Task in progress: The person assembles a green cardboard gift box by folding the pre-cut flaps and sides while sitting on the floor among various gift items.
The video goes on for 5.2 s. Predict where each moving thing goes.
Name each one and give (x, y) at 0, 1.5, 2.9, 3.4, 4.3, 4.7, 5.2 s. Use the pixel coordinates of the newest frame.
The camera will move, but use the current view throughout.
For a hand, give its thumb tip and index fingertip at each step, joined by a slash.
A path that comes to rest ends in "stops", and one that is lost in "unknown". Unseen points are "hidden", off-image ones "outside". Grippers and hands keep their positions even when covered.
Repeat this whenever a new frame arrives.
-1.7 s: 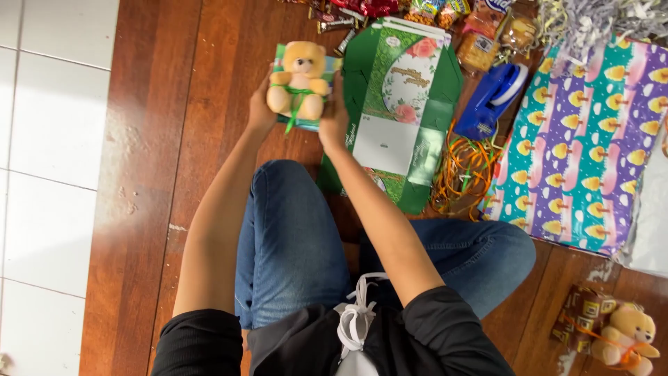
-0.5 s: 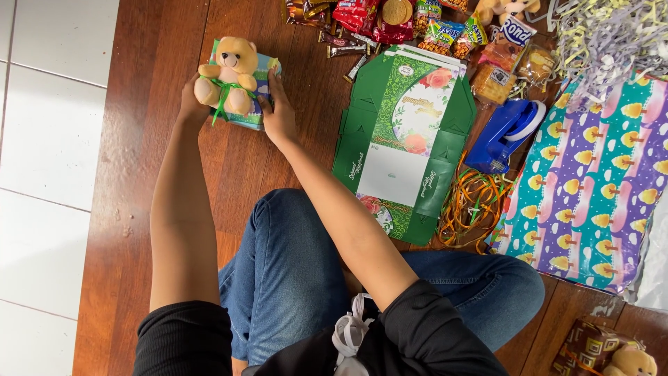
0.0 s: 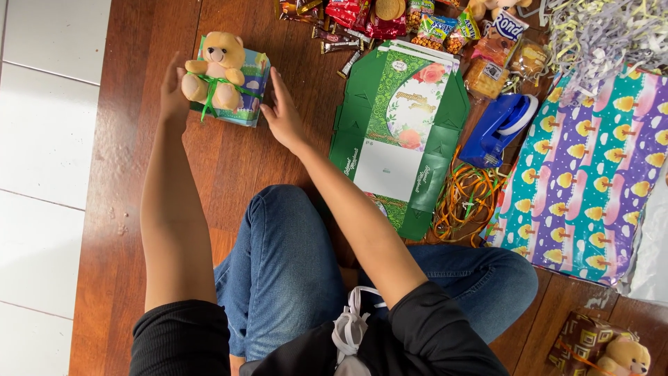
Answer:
green pre-cut cardboard gift box: (398, 139) (398, 139) (409, 137) (409, 136) (412, 137) (417, 131) (437, 121)
left hand: (183, 67)/(183, 52) (384, 208)/(371, 194) (376, 198)/(355, 179) (378, 200)/(360, 182) (376, 198)/(355, 181) (372, 197)/(362, 185) (402, 207)/(384, 180)
right hand: (261, 105)/(273, 66) (464, 240)/(473, 231) (464, 231)/(479, 227) (467, 227)/(481, 225) (490, 233)/(488, 237) (503, 225)/(503, 225) (519, 229)/(517, 228)

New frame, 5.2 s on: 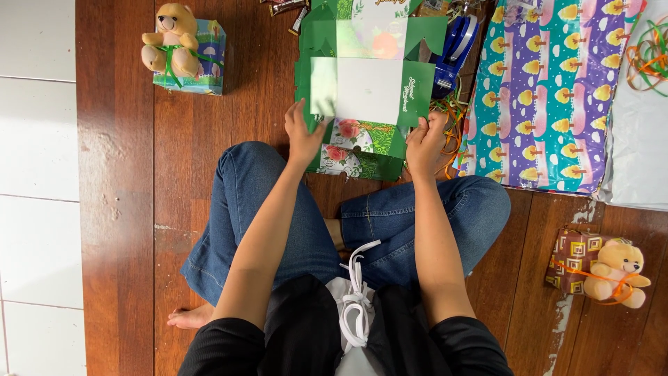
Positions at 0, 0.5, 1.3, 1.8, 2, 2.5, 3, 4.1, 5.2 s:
green pre-cut cardboard gift box: (369, 63) (378, 63) (328, 62) (343, 65) (350, 71) (360, 71) (361, 68) (354, 39) (361, 36)
left hand: (325, 122)/(304, 100) (351, 150)/(357, 113) (329, 119)/(337, 109) (345, 125)/(363, 121) (344, 148)/(346, 150) (304, 111)/(296, 98) (312, 130)/(310, 113) (322, 125)/(298, 98) (335, 121)/(307, 83)
right hand: (424, 118)/(423, 118) (418, 117)/(419, 115) (391, 121)/(391, 117) (389, 123)/(388, 111) (397, 124)/(409, 97) (398, 132)/(414, 105) (394, 133)/(399, 109) (388, 119)/(413, 88) (389, 121)/(401, 106)

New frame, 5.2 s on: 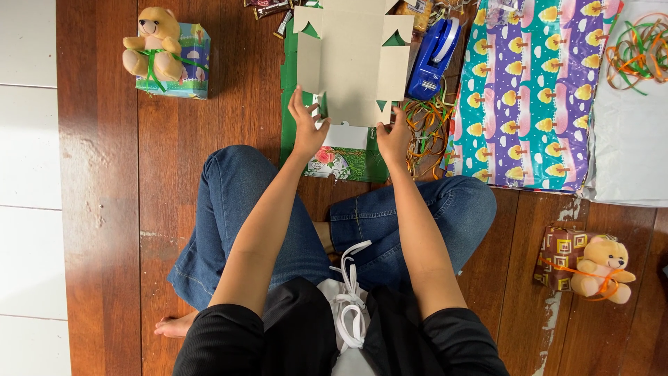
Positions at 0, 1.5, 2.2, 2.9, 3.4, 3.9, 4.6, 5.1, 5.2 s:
left hand: (327, 122)/(299, 85) (350, 135)/(366, 112) (352, 123)/(367, 106) (345, 126)/(364, 108) stops
right hand: (380, 122)/(392, 106) (377, 120)/(384, 102) (377, 124)/(375, 101) (377, 129)/(372, 121) (377, 124)/(371, 102) (374, 136)/(367, 117) (372, 124)/(361, 94) (369, 133)/(363, 107) (370, 134)/(364, 110)

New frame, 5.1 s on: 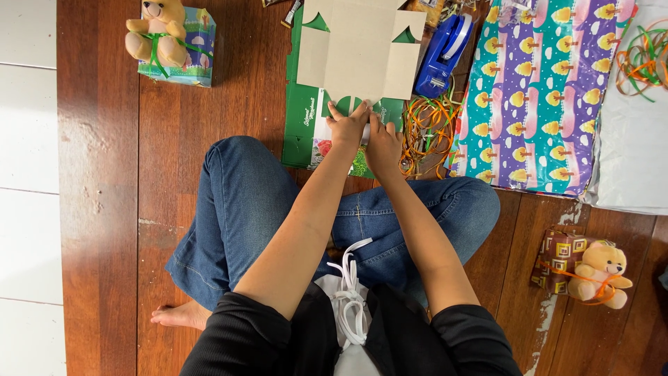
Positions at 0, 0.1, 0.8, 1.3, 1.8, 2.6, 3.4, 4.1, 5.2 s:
right hand: (376, 138)/(372, 112) (377, 139)/(373, 115) (376, 127)/(379, 103) (369, 146)/(374, 122) (379, 127)/(376, 93) (373, 136)/(370, 113) (377, 124)/(380, 100) (377, 127)/(373, 118) (366, 133)/(371, 108)

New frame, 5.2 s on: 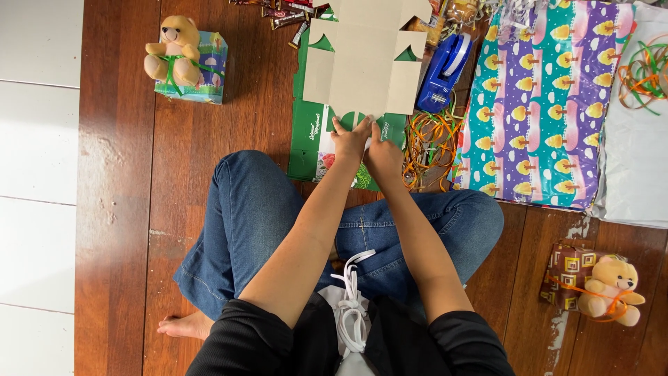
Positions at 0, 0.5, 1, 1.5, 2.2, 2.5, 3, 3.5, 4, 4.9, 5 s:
left hand: (353, 143)/(373, 124) (353, 140)/(373, 122) (352, 140)/(372, 122) (352, 139)/(371, 121) (357, 143)/(371, 122) (358, 141)/(363, 121) (347, 143)/(351, 115) (346, 139)/(338, 118) (351, 145)/(346, 123) (340, 139)/(332, 110) (341, 139)/(333, 111)
right hand: (371, 149)/(375, 125) (378, 140)/(380, 127) (377, 143)/(382, 119) (375, 151)/(381, 122) (375, 145)/(375, 133) (361, 144)/(366, 123) (359, 140)/(356, 126) (354, 143)/(355, 123) stops

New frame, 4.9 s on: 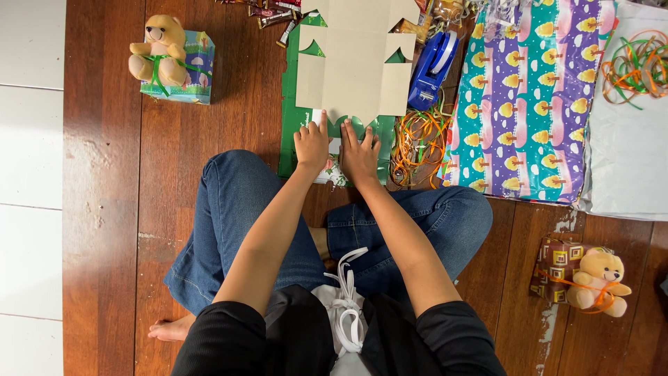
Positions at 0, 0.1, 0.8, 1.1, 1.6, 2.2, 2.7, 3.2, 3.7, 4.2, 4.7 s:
left hand: (331, 141)/(321, 112) (331, 140)/(322, 113) (326, 145)/(322, 126) (324, 152)/(323, 136) (318, 146)/(322, 134) (325, 131)/(320, 111) (332, 140)/(323, 121) (331, 150)/(323, 134) (335, 148)/(329, 137) (339, 148)/(332, 133) (340, 150)/(329, 138)

